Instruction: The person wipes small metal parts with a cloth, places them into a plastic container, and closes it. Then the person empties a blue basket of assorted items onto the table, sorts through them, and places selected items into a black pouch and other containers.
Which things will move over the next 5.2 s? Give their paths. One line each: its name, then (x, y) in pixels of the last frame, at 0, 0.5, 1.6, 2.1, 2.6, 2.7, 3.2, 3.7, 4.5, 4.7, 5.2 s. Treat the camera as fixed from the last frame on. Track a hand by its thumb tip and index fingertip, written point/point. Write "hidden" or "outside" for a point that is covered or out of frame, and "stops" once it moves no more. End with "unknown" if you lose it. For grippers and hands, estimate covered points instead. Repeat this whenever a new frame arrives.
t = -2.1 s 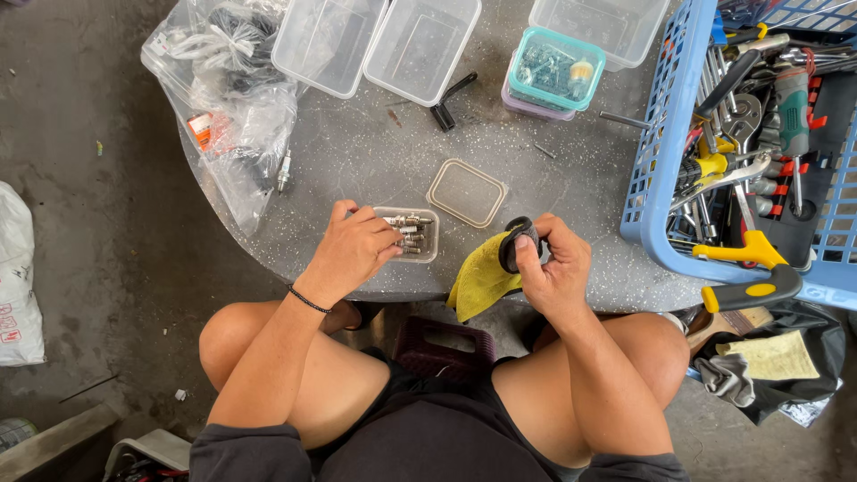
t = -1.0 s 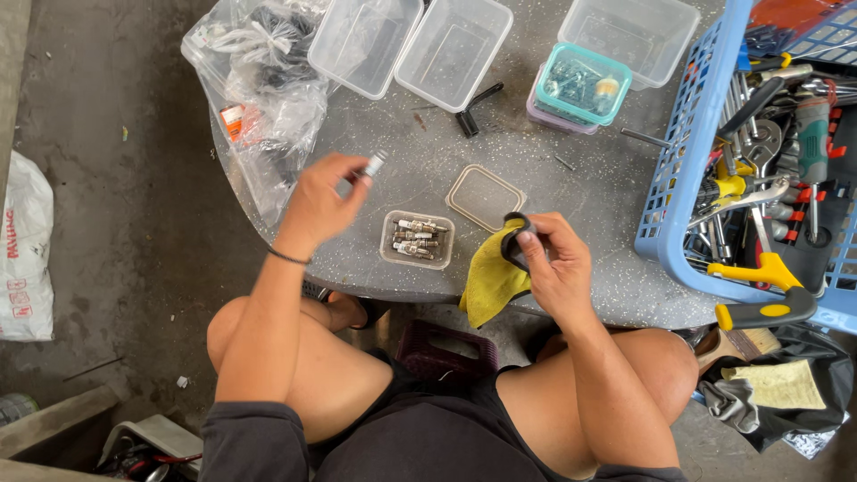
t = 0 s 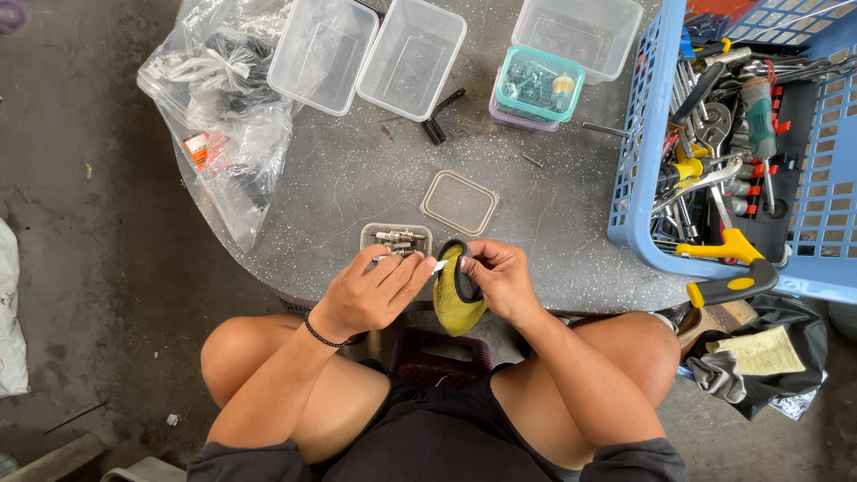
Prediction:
yellow and grey cloth: (457, 291) (446, 306) (437, 305) (440, 303) (454, 294) (453, 294) (460, 294) (476, 283) (444, 311) (439, 305) (426, 297)
spark plug: (435, 266) (427, 277) (429, 287) (412, 256) (424, 269) (424, 268) (431, 276) (426, 265) (418, 284) (422, 278) hidden
left hand: (413, 273)/(427, 257) (424, 281)/(421, 290) (424, 300)/(424, 283) (408, 264)/(418, 247) (415, 268)/(427, 262) (416, 266)/(429, 258) (433, 286)/(446, 270) (431, 275)/(427, 254) (417, 286)/(423, 297) (423, 293)/(419, 270) (412, 284)/(418, 309)
right hand: (457, 258)/(453, 253) (450, 283)/(436, 260) (438, 292)/(435, 295) (450, 275)/(438, 261) (463, 263)/(469, 250) (456, 265)/(464, 253) (467, 256)/(488, 266) (493, 235)/(479, 242) (443, 291)/(443, 275) (446, 278)/(441, 267) (448, 309)/(434, 294)

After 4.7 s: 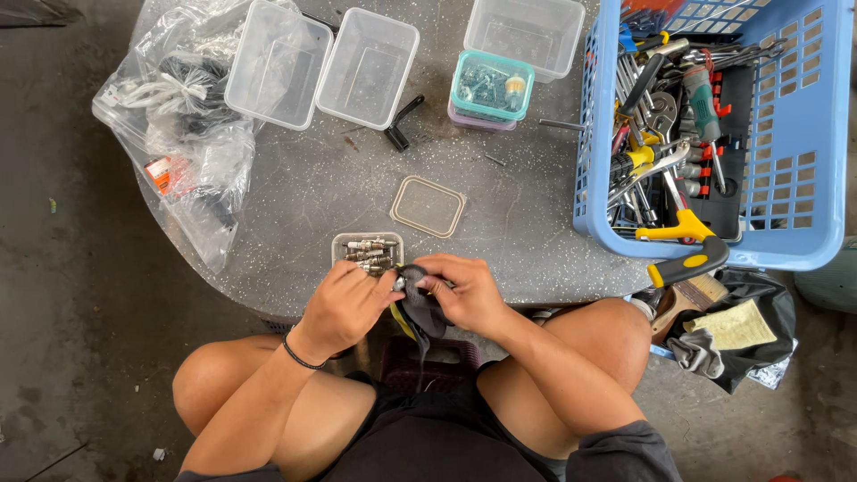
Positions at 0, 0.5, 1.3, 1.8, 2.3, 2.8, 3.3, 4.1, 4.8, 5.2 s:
yellow and grey cloth: (419, 308) (402, 300) (410, 297) (443, 286) (432, 293) (423, 299) (435, 299) (427, 307) stops
left hand: (401, 297)/(395, 274) (391, 289)/(398, 313) (406, 297)/(410, 297) (389, 284)/(382, 267) (397, 290)/(400, 279) (403, 289)/(395, 268) (406, 289)/(402, 265) (400, 286)/(410, 302) (408, 298)/(405, 273) (395, 292)/(412, 291)
right hand: (424, 280)/(418, 270) (426, 310)/(410, 297) (435, 303)/(424, 293) (467, 244)/(463, 239) (439, 265)/(428, 260) (438, 286)/(425, 261) (439, 263)/(425, 262) (425, 289)/(420, 280) (430, 282)/(428, 276) (424, 295)/(420, 286)

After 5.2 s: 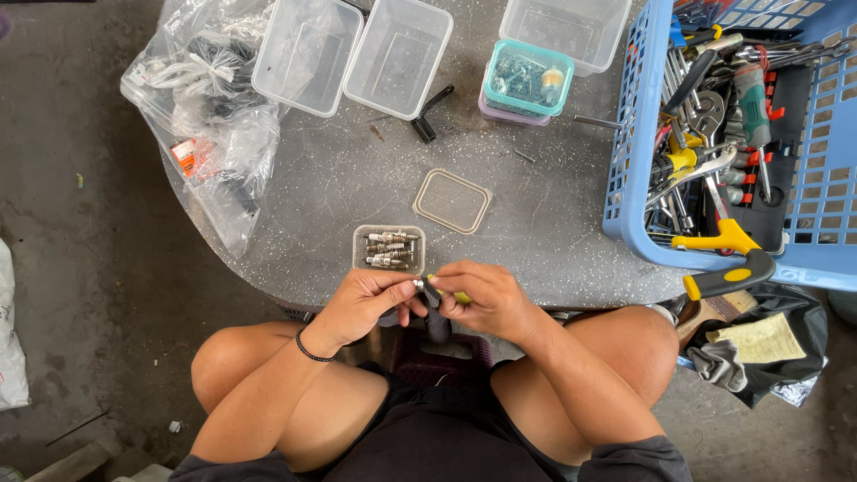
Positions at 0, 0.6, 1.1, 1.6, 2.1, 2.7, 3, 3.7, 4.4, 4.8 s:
spark plug: (416, 285) (423, 287) (421, 287) (420, 287) (402, 278) (413, 286) (422, 287) (408, 294) (401, 275) (402, 275)
left hand: (409, 286)/(425, 286) (416, 300)/(419, 276) (413, 296)/(416, 276) (415, 297)/(415, 273) (407, 292)/(408, 269) (418, 297)/(414, 277) (405, 290)/(411, 273) (411, 306)/(415, 286) (405, 290)/(403, 264) (406, 289)/(402, 264)
right hand: (438, 291)/(434, 282) (437, 288)/(442, 282) (438, 288)/(446, 281) (445, 274)/(442, 272) (446, 270)/(436, 263) (439, 281)/(438, 273) (438, 278)/(434, 273) (438, 291)/(438, 282) (451, 258)/(442, 258) (452, 257)/(442, 254)

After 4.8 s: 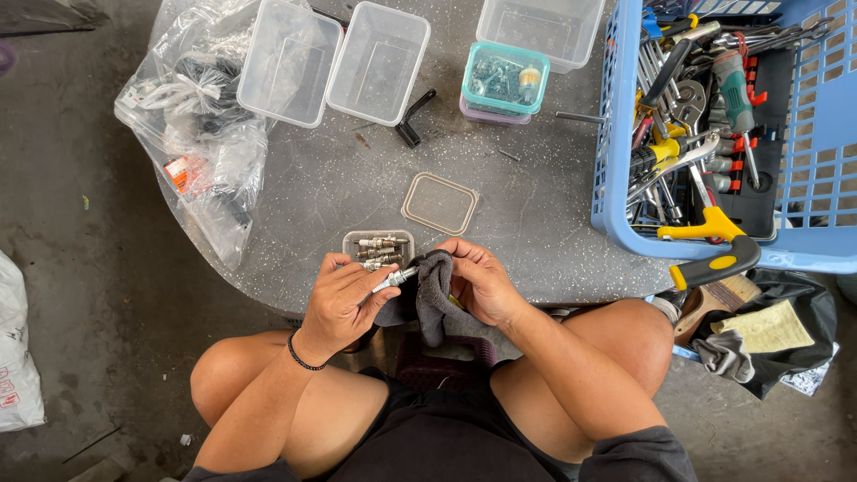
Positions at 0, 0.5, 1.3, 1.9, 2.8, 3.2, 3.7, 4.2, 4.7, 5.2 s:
yellow and grey cloth: (442, 296) (423, 307) (432, 301) (411, 266) (433, 297) (429, 305) (433, 312) (427, 309) (434, 312) (418, 302)
spark plug: (395, 278) (407, 307) (405, 293) hidden hidden hidden hidden hidden (397, 280) (399, 268)
left hand: (400, 292)/(395, 268) (399, 299)/(383, 344) (393, 301)/(389, 324) (399, 298)/(393, 290) (391, 266)/(383, 292) (391, 276)/(374, 290) (399, 290)/(380, 297) (398, 273)/(389, 289) (394, 266)/(382, 287) (396, 274)/(397, 261)
right hand: (447, 260)/(436, 257) (438, 310)/(418, 293) (459, 273)/(450, 270) (417, 297)/(408, 281) (414, 290)/(409, 264) (409, 288)/(403, 271) (401, 279)/(404, 280) (403, 287)/(413, 274) (399, 293)/(426, 281) (409, 279)/(394, 252)

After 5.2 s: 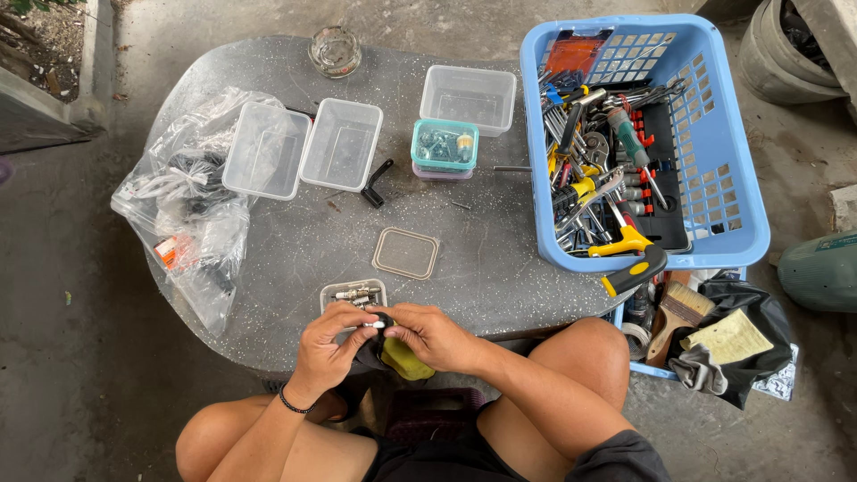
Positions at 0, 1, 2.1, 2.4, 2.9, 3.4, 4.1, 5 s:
yellow and grey cloth: (398, 353) (402, 341) (464, 314) (463, 317) (468, 319) (469, 285) (462, 272) (478, 260)
spark plug: (376, 324) (341, 306) (340, 313) (347, 305) hidden hidden hidden hidden
small clear container of spark plugs: (354, 301) (354, 301) (354, 301) (354, 301) (354, 301) (354, 301) (354, 301) (354, 321)
left hand: (374, 329)/(374, 317) (336, 306)/(359, 299) (326, 326)/(325, 311) (337, 323)/(344, 311) (227, 290)/(216, 285) (189, 306)/(166, 297) (229, 260)/(225, 267) (336, 354)/(338, 293)
right hand: (387, 333)/(371, 309) (400, 313)/(399, 306) (455, 254)/(461, 252) (439, 263)/(448, 257) (462, 256)/(458, 241) (479, 246)/(464, 231) (446, 267)/(442, 256) (423, 288)/(421, 264)

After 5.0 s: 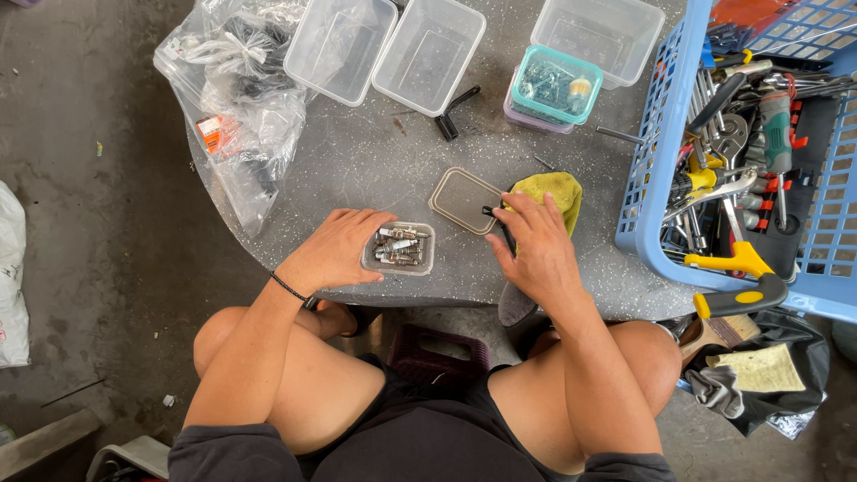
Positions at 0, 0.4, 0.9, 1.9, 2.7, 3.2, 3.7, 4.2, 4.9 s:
small clear plastic lid: (466, 201) (466, 201) (466, 201) (466, 201) (472, 194) (484, 204) (467, 237) (451, 227) (457, 232)
small clear container of spark plugs: (399, 248) (411, 239) (411, 239) (411, 239) (427, 236) (432, 238) (440, 228) (450, 227) (457, 232)
black Y-shaped tool: (451, 114) (451, 114) (469, 113) hidden hidden hidden hidden hidden hidden
left hand: (379, 280)/(394, 217) (378, 282)/(389, 216) (370, 259)/(379, 200) (403, 241)/(416, 182) (401, 266)/(424, 211) (401, 264)/(418, 203) (430, 260)/(443, 181) (427, 253)/(441, 192) (434, 263)/(439, 202)
right hand: (491, 239)/(499, 211) (486, 241)/(491, 215) (451, 137)/(473, 122) (770, 244)/(775, 224) (493, 226)/(500, 194) (480, 233)/(502, 178) (479, 234)/(487, 208) (470, 214)/(469, 193) (475, 213)/(480, 205)

